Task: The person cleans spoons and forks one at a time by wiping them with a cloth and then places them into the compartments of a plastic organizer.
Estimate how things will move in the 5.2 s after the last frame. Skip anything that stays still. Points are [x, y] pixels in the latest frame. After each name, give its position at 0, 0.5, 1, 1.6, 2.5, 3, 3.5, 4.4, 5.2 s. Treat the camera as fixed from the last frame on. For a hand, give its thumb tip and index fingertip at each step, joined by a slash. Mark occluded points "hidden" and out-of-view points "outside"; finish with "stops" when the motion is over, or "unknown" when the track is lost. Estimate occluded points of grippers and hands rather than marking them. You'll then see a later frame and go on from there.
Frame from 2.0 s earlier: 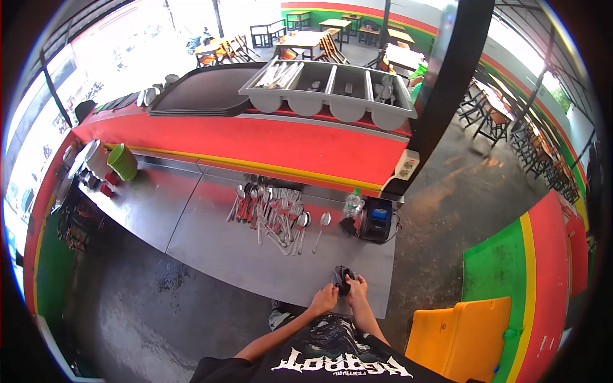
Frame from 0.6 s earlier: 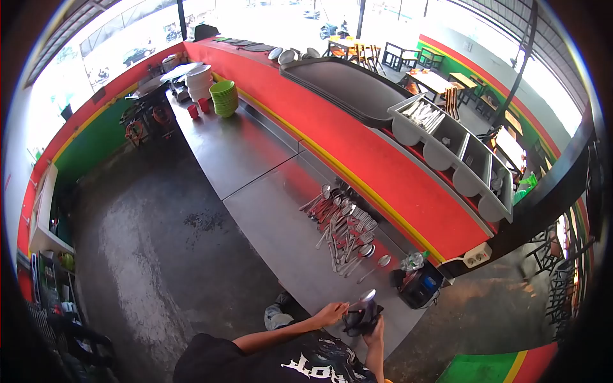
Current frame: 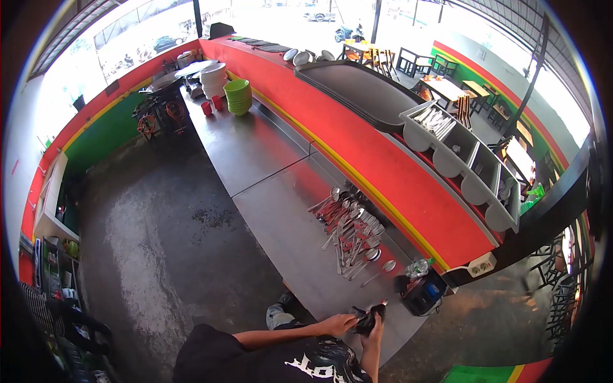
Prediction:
dark grey and pink cloth: [369, 320] [360, 323] [367, 324] [365, 319] [384, 315] [381, 301] [381, 301] [381, 301] [378, 291]
metal spoon: [369, 314] [359, 317] [366, 322] [372, 306] [386, 303] [414, 295] [500, 226] hidden hidden
left hand: [358, 321]/[352, 323] [351, 324]/[347, 324] [355, 329]/[349, 331] [356, 324]/[352, 327] [366, 321]/[361, 327] [383, 317]/[380, 325] [487, 241]/[478, 250] [498, 196]/[490, 200] [361, 291]/[365, 284]
right hand: [376, 313]/[372, 310] [370, 312]/[365, 312] [385, 311]/[378, 314] [379, 314]/[372, 313] [394, 320]/[396, 315] [400, 312]/[392, 307] [493, 238]/[486, 236] [495, 210]/[499, 208] [357, 306]/[370, 293]

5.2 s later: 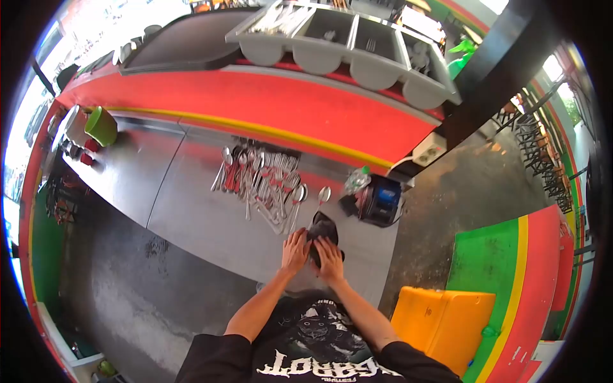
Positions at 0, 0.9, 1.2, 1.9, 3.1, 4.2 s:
dark grey and pink cloth: [324, 237] [333, 231] [329, 234] [311, 245] [304, 253] [291, 264]
metal spoon: [322, 201] [318, 207] [319, 221] [306, 238] [307, 240] [304, 251]
left hand: [309, 242]/[307, 233] [313, 226]/[306, 223] [304, 237]/[300, 232] [290, 250]/[285, 243] [291, 254]/[288, 246] [290, 261]/[288, 256]
right hand: [314, 260]/[317, 241] [324, 250]/[334, 236] [322, 251]/[332, 237] [308, 249]/[320, 241] [298, 261]/[311, 253] [293, 257]/[305, 252]

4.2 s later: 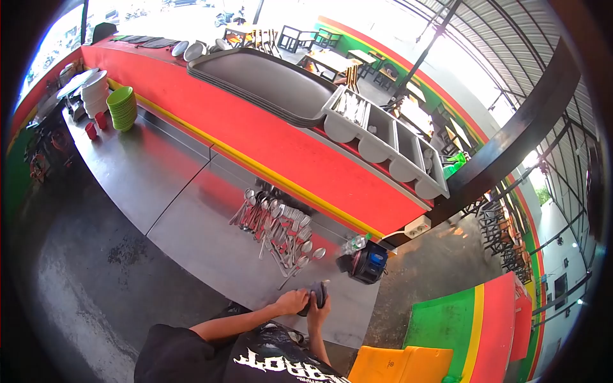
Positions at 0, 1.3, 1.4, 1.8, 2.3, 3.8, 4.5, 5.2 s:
dark grey and pink cloth: [314, 298] [299, 288] [301, 285] [303, 279] [321, 298] [315, 293] [321, 295] [326, 305]
metal spoon: [315, 292] [305, 286] [303, 287] [300, 284] [316, 285] [310, 301] [313, 300] [312, 311]
left hand: [308, 297]/[303, 294] [295, 295]/[293, 293] [293, 296]/[290, 296] [292, 295]/[290, 297] [294, 294]/[295, 299] [296, 312]/[295, 307] [297, 308]/[294, 304] [293, 316]/[295, 313]
right hand: [313, 294]/[320, 291] [304, 284]/[311, 277] [304, 282]/[314, 276] [308, 274]/[318, 270] [339, 294]/[331, 287] [335, 286]/[323, 282] [330, 286]/[322, 289] [334, 286]/[328, 290]

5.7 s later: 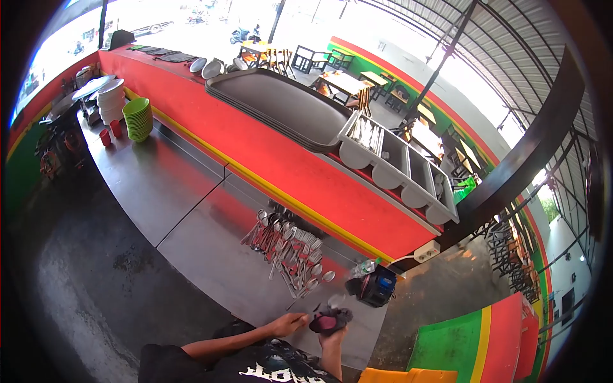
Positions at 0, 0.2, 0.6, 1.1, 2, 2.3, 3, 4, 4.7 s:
dark grey and pink cloth: [329, 321] [311, 313] [319, 309] [320, 314] [324, 328] [317, 331] [335, 316] [335, 307] [335, 307]
metal spoon: [323, 308] [320, 299] [320, 306] [322, 303] [338, 311] [328, 311] [346, 281] [469, 210] [447, 185]
left hand: [306, 320]/[305, 324] [306, 312]/[307, 315] [307, 319]/[306, 322] [304, 319]/[301, 323] [320, 315]/[314, 316] [332, 313]/[327, 313] [347, 271]/[347, 280] [471, 209]/[467, 210] [450, 185]/[440, 189]
right hand: [350, 314]/[335, 307] [325, 308]/[323, 302] [330, 303]/[334, 299] [326, 305]/[332, 300] [338, 318]/[348, 313] [327, 325]/[341, 310] [353, 319]/[364, 310] [464, 232]/[457, 233] [449, 197]/[448, 202]

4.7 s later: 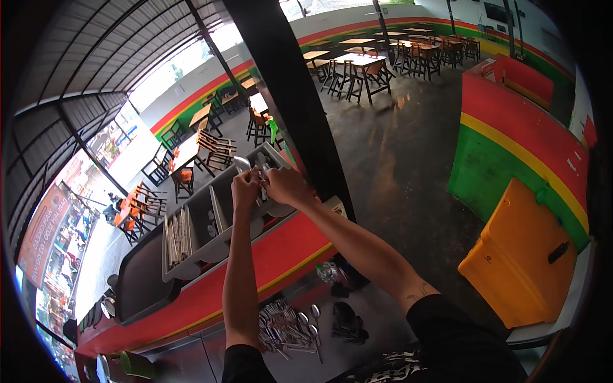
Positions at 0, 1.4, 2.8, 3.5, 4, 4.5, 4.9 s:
left hand: [256, 167]/[258, 180] [259, 175]/[254, 173] [257, 178]/[251, 170] [257, 178]/[251, 171] [258, 177]/[253, 171] [250, 174]/[245, 169] [301, 304]/[298, 302]

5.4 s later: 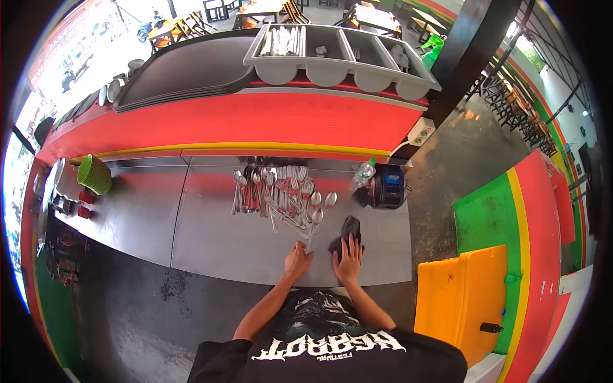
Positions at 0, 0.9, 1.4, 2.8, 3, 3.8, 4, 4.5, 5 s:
dark grey and pink cloth: [347, 237] [317, 260] [319, 259] [319, 256] [322, 256] [327, 259] [327, 258] [325, 255] [321, 260]
metal spoon: [313, 229] [323, 240] [319, 252] [302, 275] [308, 273] [312, 260] [312, 259] [304, 256] [310, 269]
left hand: [312, 252]/[304, 246] [307, 261]/[308, 258] [305, 270]/[304, 269] [298, 289]/[294, 293] [301, 288]/[297, 291] [307, 279]/[304, 282] [306, 279]/[303, 281] [300, 272]/[299, 274] [305, 282]/[300, 284]
right hand: [336, 253]/[344, 238] [314, 263]/[322, 252] [320, 252]/[322, 252] [319, 248]/[324, 247] [324, 247]/[323, 249] [337, 243]/[323, 247] [339, 246]/[327, 246] [334, 252]/[329, 244] [321, 257]/[321, 248]

